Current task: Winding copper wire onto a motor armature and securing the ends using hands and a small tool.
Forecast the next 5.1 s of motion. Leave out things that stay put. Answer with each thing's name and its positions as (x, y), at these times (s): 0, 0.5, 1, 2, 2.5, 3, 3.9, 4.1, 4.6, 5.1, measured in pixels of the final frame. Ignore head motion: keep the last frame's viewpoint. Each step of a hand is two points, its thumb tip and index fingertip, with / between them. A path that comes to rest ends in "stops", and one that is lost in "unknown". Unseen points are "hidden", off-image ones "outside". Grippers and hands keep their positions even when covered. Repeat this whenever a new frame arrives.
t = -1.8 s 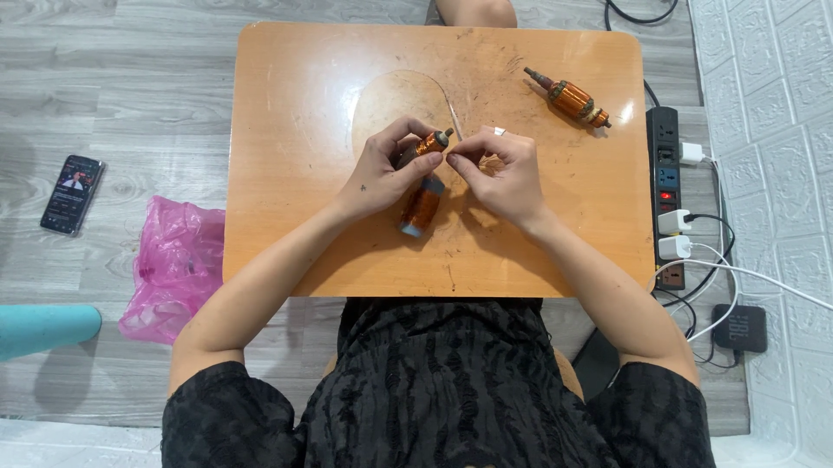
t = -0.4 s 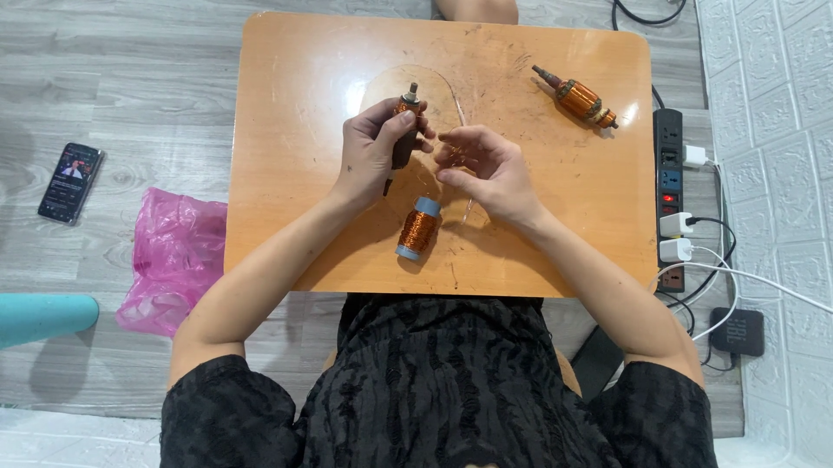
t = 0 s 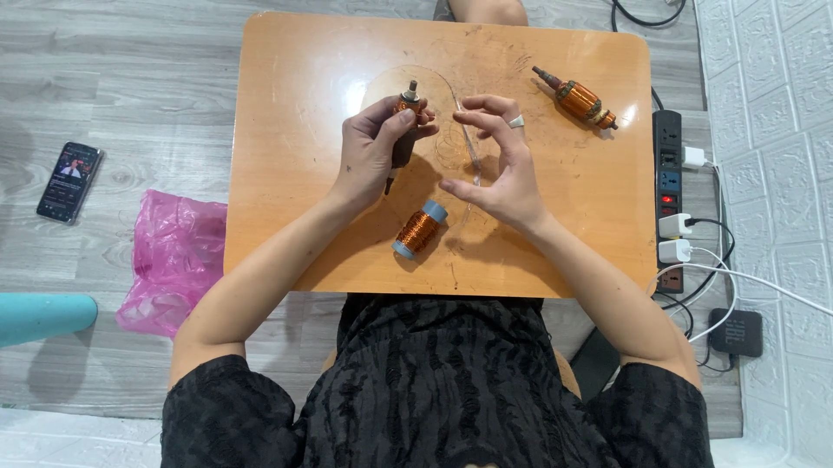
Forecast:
dark-core motor armature with copper windings: (404, 135) (412, 140) (410, 138) (415, 143) (415, 145) (388, 129) (388, 128) (388, 127) (397, 134) (408, 147)
thin copper wire strand: (454, 135) (462, 129) (460, 131) (462, 134) (457, 128) (454, 119) (449, 120) (448, 119) (456, 126) (460, 149)
left hand: (410, 109)/(423, 101) (418, 119)/(428, 110) (417, 115)/(427, 107) (425, 121)/(433, 110) (425, 124)/(434, 113) (391, 104)/(408, 93) (397, 110)/(407, 96) (400, 111)/(406, 102) (411, 117)/(414, 111) (414, 116)/(432, 111)
right hand: (432, 185)/(452, 112) (454, 152)/(453, 131) (458, 160)/(458, 144) (436, 183)/(465, 145) (456, 151)/(469, 122) (487, 134)/(493, 118) (499, 123)/(504, 107) (511, 120)/(510, 102) (502, 152)/(503, 111) (465, 156)/(498, 97)

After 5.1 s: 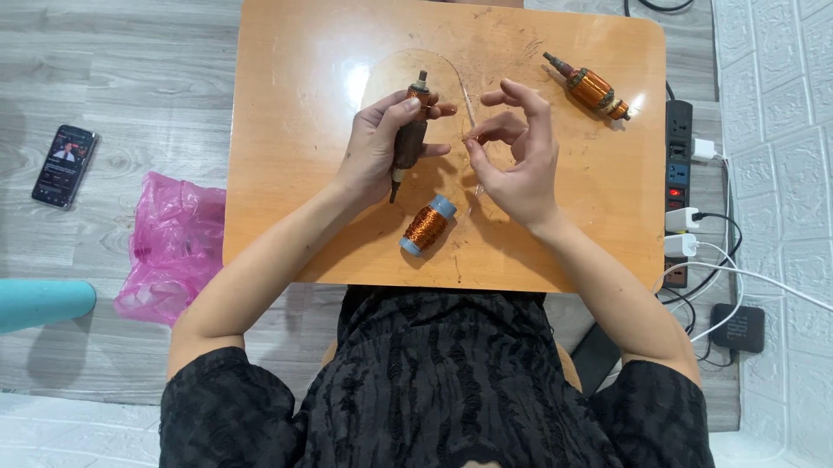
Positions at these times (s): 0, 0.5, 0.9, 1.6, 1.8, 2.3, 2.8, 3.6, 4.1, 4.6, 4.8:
dark-core motor armature with copper windings: (410, 134) (414, 137) (423, 137) (418, 135) (414, 134) (401, 127) stops
thin copper wire strand: (463, 137) (461, 148) (463, 134) (449, 136) (454, 142) (456, 127) (462, 118) (458, 117) (454, 125) stops
left hand: (417, 101)/(435, 96) (416, 102)/(436, 97) (440, 134)/(443, 112) (432, 123)/(439, 106) (429, 129)/(434, 106) (415, 115)/(415, 101) (409, 113)/(414, 95) (407, 112)/(410, 96) (414, 113)/(415, 97) (400, 97)/(412, 86) (402, 99)/(412, 91)
right hand: (469, 144)/(506, 82) (458, 147)/(483, 100) (486, 137)/(479, 109) (484, 137)/(500, 171) (470, 153)/(493, 131) (468, 151)/(483, 123) (483, 134)/(491, 120) (476, 136)/(492, 99) (482, 145)/(478, 103) (471, 132)/(456, 139) (471, 134)/(476, 136)

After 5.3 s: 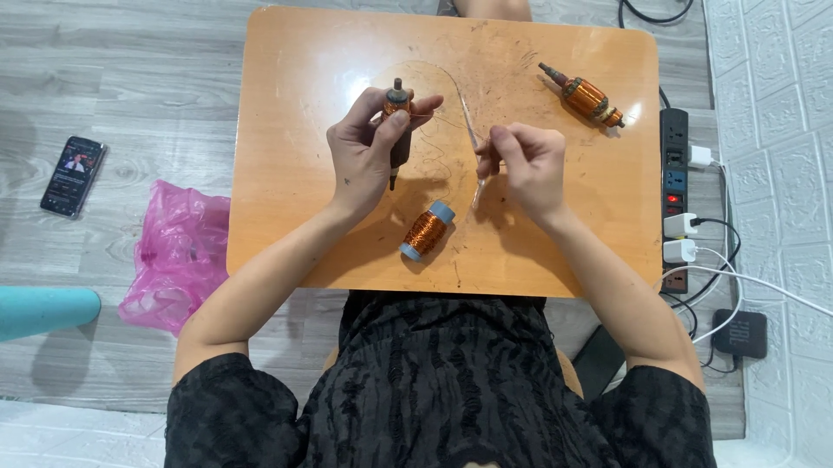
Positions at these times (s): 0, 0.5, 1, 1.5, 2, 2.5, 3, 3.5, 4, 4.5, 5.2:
dark-core motor armature with copper windings: (397, 131) (403, 135) (391, 129) (395, 130) (399, 131) (402, 129) (406, 137) (405, 136) (320, 81) (138, 38) (135, 93)
thin copper wire strand: (465, 134) (458, 137) (451, 128) (455, 132) (459, 129) (460, 128) (462, 143) (459, 139) (437, 97) (386, 75) (379, 102)
left hand: (407, 115)/(409, 103) (419, 128)/(419, 110) (391, 99)/(403, 87) (397, 99)/(408, 98) (402, 101)/(414, 94) (416, 123)/(415, 108) (419, 128)/(425, 109) (401, 96)/(420, 93) (302, 42)/(319, 35) outside/(122, 11) (121, 49)/(131, 55)
right hand: (494, 132)/(481, 155) (482, 135)/(471, 152) (464, 157)/(458, 156) (475, 144)/(452, 151) (487, 143)/(486, 144) (496, 128)/(495, 126) (510, 109)/(469, 131) (470, 158)/(457, 146) (528, 124)/(514, 121) (600, 88)/(590, 98) (608, 124)/(598, 126)

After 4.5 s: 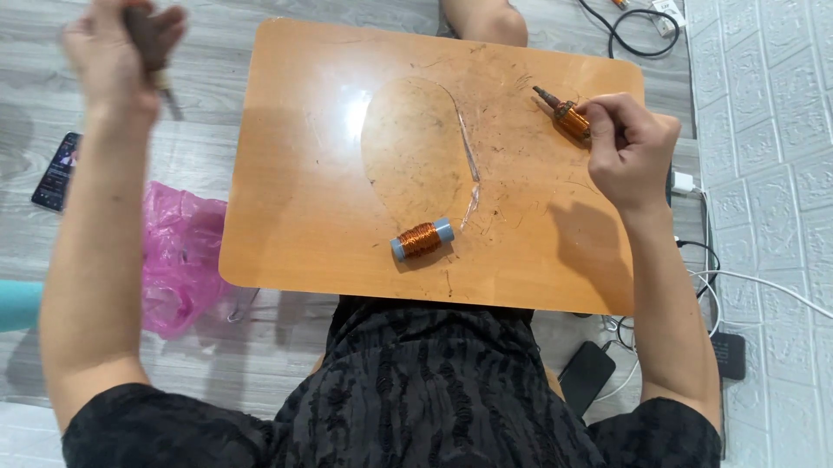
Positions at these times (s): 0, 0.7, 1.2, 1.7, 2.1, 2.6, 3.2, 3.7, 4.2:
dark-core motor armature with copper windings: (147, 36) (139, 90) (364, 86) (382, 88) (375, 86) (384, 85) (358, 112) (351, 121) (378, 73)
thin copper wire strand: (391, 85) (381, 110) (453, 224) (410, 220) (396, 203) (378, 196) (372, 210) (359, 226) (384, 187)
left hand: outside/(133, 9) (129, 46)/(137, 53) (359, 44)/(373, 53) (380, 51)/(395, 59) (379, 45)/(390, 55) (388, 55)/(405, 67) (355, 74)/(376, 84) (342, 84)/(366, 91) (374, 36)/(394, 47)
right hand: (591, 107)/(582, 115) (598, 141)/(588, 142) (596, 463)/(629, 406) (575, 402)/(564, 389) (541, 363)/(540, 357) (523, 338)/(512, 315) (560, 364)/(552, 343) (571, 378)/(566, 364) unknown

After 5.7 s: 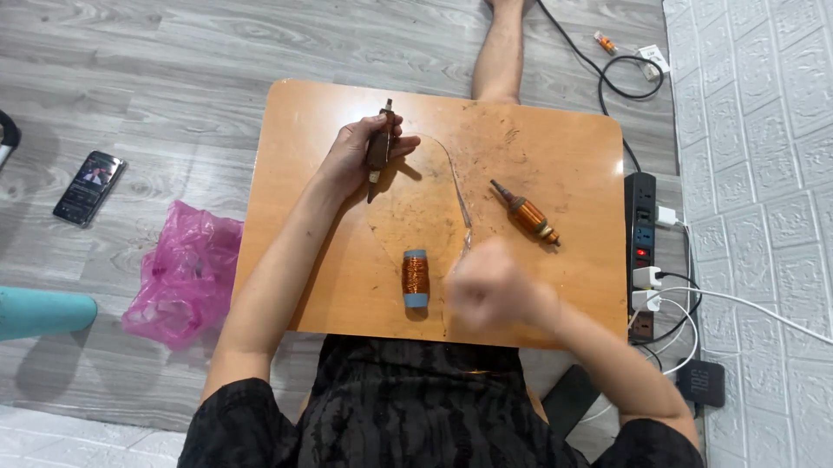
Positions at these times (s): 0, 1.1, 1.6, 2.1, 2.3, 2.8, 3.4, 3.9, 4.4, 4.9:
dark-core motor armature with copper windings: (380, 146) (386, 151) (438, 188) (436, 192) (439, 196) (440, 205) (446, 219) (447, 213) (458, 206) (460, 209)
copper-wound motor armature: (527, 214) (521, 225) (547, 223) (547, 223) (546, 225) (553, 228) stops
thin copper wire strand: (391, 247) (417, 177) (470, 210) (463, 199) (466, 196) (471, 192) (473, 207) (474, 205) (479, 197) (478, 198)
left hand: (379, 119)/(394, 126) (390, 118)/(403, 125) (451, 161)/(460, 165) (444, 164)/(456, 171) (450, 169)/(459, 178) (456, 188)/(456, 183) (460, 235)/(460, 211) (461, 223)/(462, 203) (462, 213)/(470, 199) (464, 216)/(470, 204)
right hand: (446, 294)/(471, 304) (495, 224)/(524, 230) (482, 192)/(483, 186) (469, 200)/(460, 197) (478, 195)/(467, 194) (474, 194)/(468, 188) (471, 195)/(471, 194) (473, 193)/(477, 196) (481, 190)/(478, 196) (482, 192)/(479, 197)

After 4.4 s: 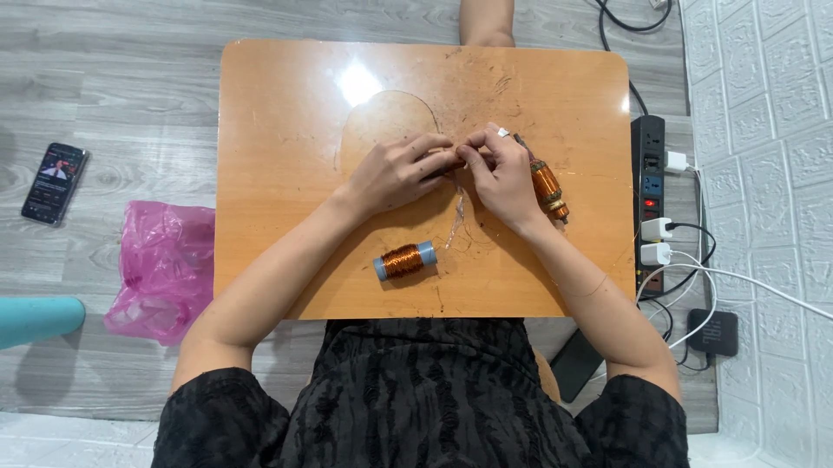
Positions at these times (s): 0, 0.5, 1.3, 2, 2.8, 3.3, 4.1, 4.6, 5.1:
dark-core motor armature with copper windings: (439, 162) (440, 166) (429, 162) (423, 147) stops
thin copper wire strand: (459, 151) (460, 152) (456, 150) (448, 157) (446, 159) (449, 156) (440, 163) (433, 165) (429, 168)
left hand: (444, 170)/(450, 154) (446, 173)/(450, 160) (447, 169)/(446, 147) (448, 161)/(441, 134) (448, 159)/(438, 129) (444, 151)/(435, 128) (444, 157)/(438, 131) (444, 150)/(434, 133) (442, 147)/(433, 136)
right hand: (461, 143)/(459, 150) (463, 144)/(461, 151) (458, 146)/(455, 151) (454, 152)/(446, 152) (454, 160)/(446, 160) (460, 157)/(453, 159) (446, 169)/(436, 166) (439, 179)/(425, 166) (437, 183)/(422, 167)

